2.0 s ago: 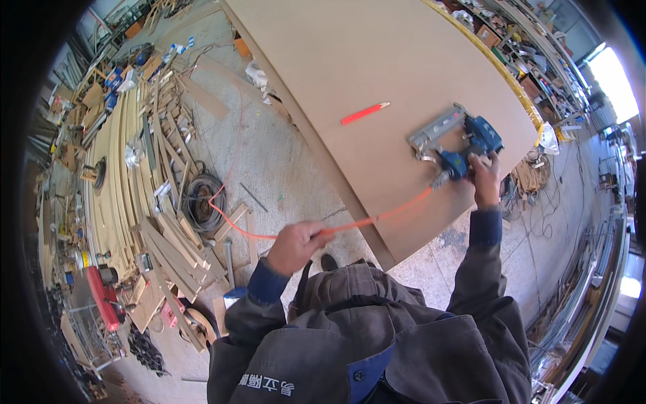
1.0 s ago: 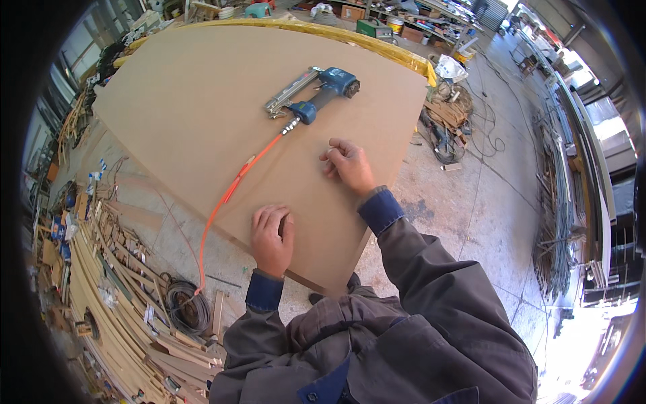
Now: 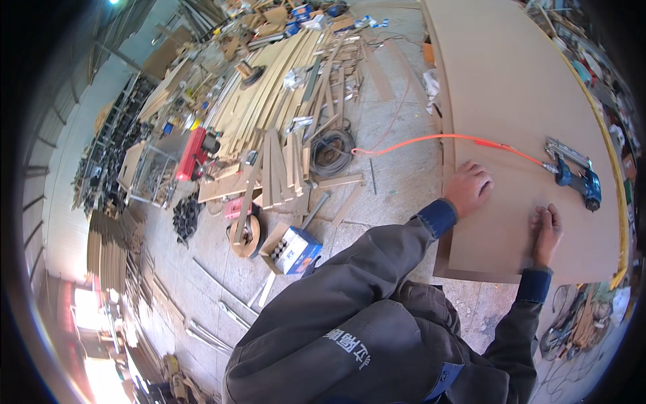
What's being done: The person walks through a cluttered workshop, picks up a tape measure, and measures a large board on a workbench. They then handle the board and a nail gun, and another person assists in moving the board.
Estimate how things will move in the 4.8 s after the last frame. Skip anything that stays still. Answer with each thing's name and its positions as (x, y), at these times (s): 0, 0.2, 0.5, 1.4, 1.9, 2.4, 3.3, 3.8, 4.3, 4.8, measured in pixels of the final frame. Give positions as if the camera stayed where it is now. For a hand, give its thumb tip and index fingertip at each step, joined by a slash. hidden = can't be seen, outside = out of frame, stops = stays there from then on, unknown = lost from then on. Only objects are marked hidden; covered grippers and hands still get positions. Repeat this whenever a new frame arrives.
blue pneumatic nail gun: (574, 174) (574, 174) (574, 174) (574, 174) (574, 174) (574, 174) (574, 174) (580, 195) (576, 159) (537, 107)
orange air hose: (442, 136) (442, 136) (442, 136) (442, 136) (442, 136) (442, 136) (442, 136) (409, 164) (401, 49) (377, 21)
left hand: (490, 185)/(487, 182) (489, 184)/(486, 182) (488, 184)/(485, 183) (488, 183)/(486, 181) (487, 182)/(486, 181) (488, 182)/(486, 180) (389, 154)/(396, 163) (388, 141)/(386, 147) (376, 37)/(371, 35) (372, 26)/(372, 23)
right hand: (547, 210)/(547, 203) (546, 209)/(546, 201) (548, 209)/(549, 202) (546, 212)/(546, 205) (545, 212)/(546, 204) (547, 213)/(546, 206) (570, 205)/(573, 216) (581, 201)/(577, 215) (584, 174)/(577, 184) (546, 122)/(542, 134)

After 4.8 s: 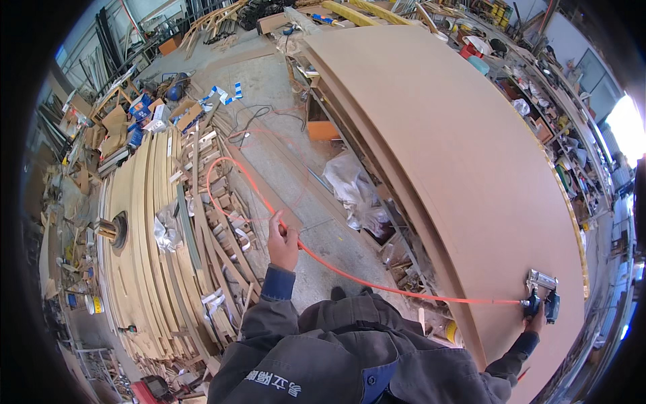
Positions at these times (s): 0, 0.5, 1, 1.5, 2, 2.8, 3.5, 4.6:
blue pneumatic nail gun: (542, 296) (523, 227) (494, 165) (468, 138) (432, 92) (422, 70) stops
orange air hose: (333, 268) (273, 136) (274, 34) (303, 67) (334, 57) (334, 57) (334, 57) hidden
blue and black tape measure: (288, 31) (288, 31) (288, 31) (288, 31) (291, 32) (304, 34) (337, 210) (422, 385)
left hand: (291, 228)/(282, 211) (261, 160)/(254, 142) (252, 80)/(246, 68) (284, 79)/(284, 76) (293, 36)/(286, 31) (297, 31)/(309, 33) (363, 212)/(351, 228) outside
right hand: (544, 299)/(537, 305) (531, 235)/(525, 240) (502, 173)/(501, 183) (471, 151)/(471, 165) (440, 101)/(446, 110) (387, 87)/(392, 94) (352, 222)/(356, 219) outside

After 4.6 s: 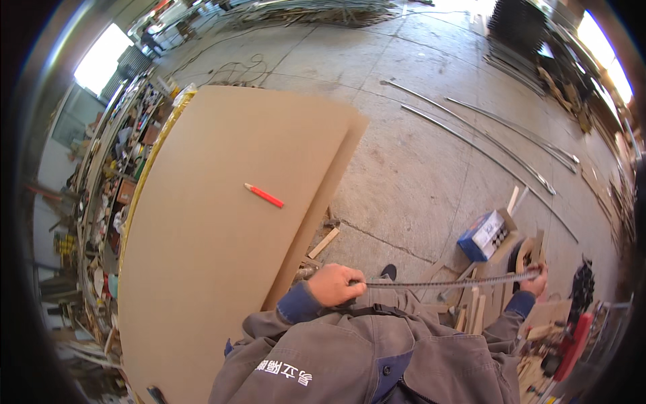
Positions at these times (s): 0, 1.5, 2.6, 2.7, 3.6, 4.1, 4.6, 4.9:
blue and black tape measure: (350, 293) (419, 106) (420, 116) (423, 118) (424, 131) stops
left hand: (363, 288)/(362, 285) (411, 137)/(417, 141) (409, 138)/(415, 143) (410, 140)/(417, 145) (406, 143)/(416, 142) stops
right hand: (543, 265)/(540, 265) (275, 101)/(282, 107) (273, 109)/(281, 114) (274, 110)/(283, 114) (378, 118)/(382, 120) (376, 120)/(379, 123) (380, 121)/(383, 124) (362, 118)/(368, 123)

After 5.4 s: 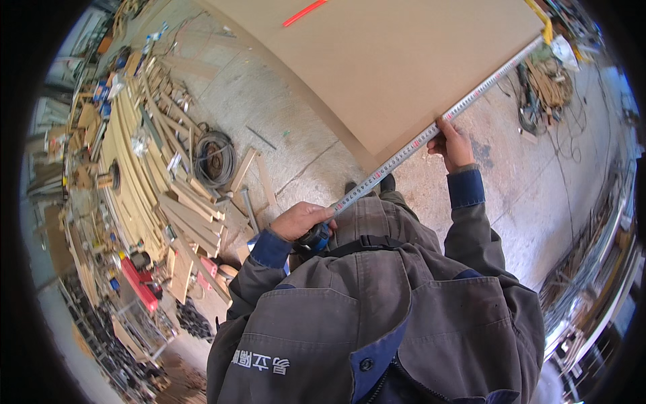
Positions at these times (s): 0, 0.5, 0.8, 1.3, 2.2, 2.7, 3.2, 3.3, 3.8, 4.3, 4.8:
blue and black tape measure: (315, 237) (348, 215) (360, 209) (356, 212) stops
left hand: (331, 211)/(333, 226) (362, 191)/(361, 197) (369, 183)/(367, 191) (363, 186)/(367, 186) stops

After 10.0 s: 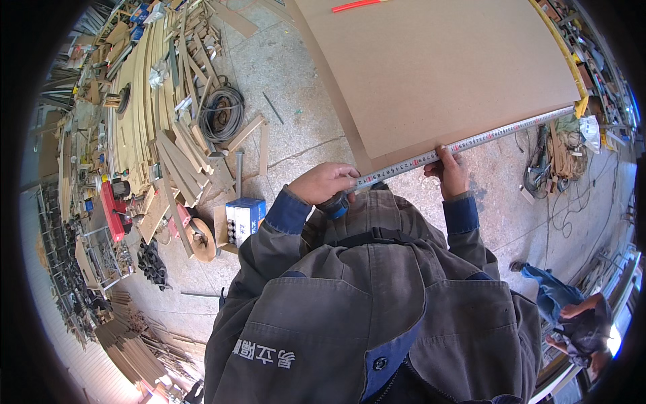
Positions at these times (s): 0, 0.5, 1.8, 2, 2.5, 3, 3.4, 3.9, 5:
blue and black tape measure: (334, 205) (334, 205) (342, 212) (338, 214) (331, 206) (329, 195) stops
left hand: (353, 182)/(358, 184) (353, 182)/(358, 184) (363, 187)/(361, 192) (359, 188)/(355, 195) (354, 181)/(346, 190) (351, 166)/(345, 174) (345, 156)/(352, 149) stops
right hand: (440, 145)/(430, 154) (440, 145)/(430, 153) (447, 142)/(434, 160) (450, 141)/(435, 159) (446, 140)/(432, 155) (450, 156)/(438, 166) stops

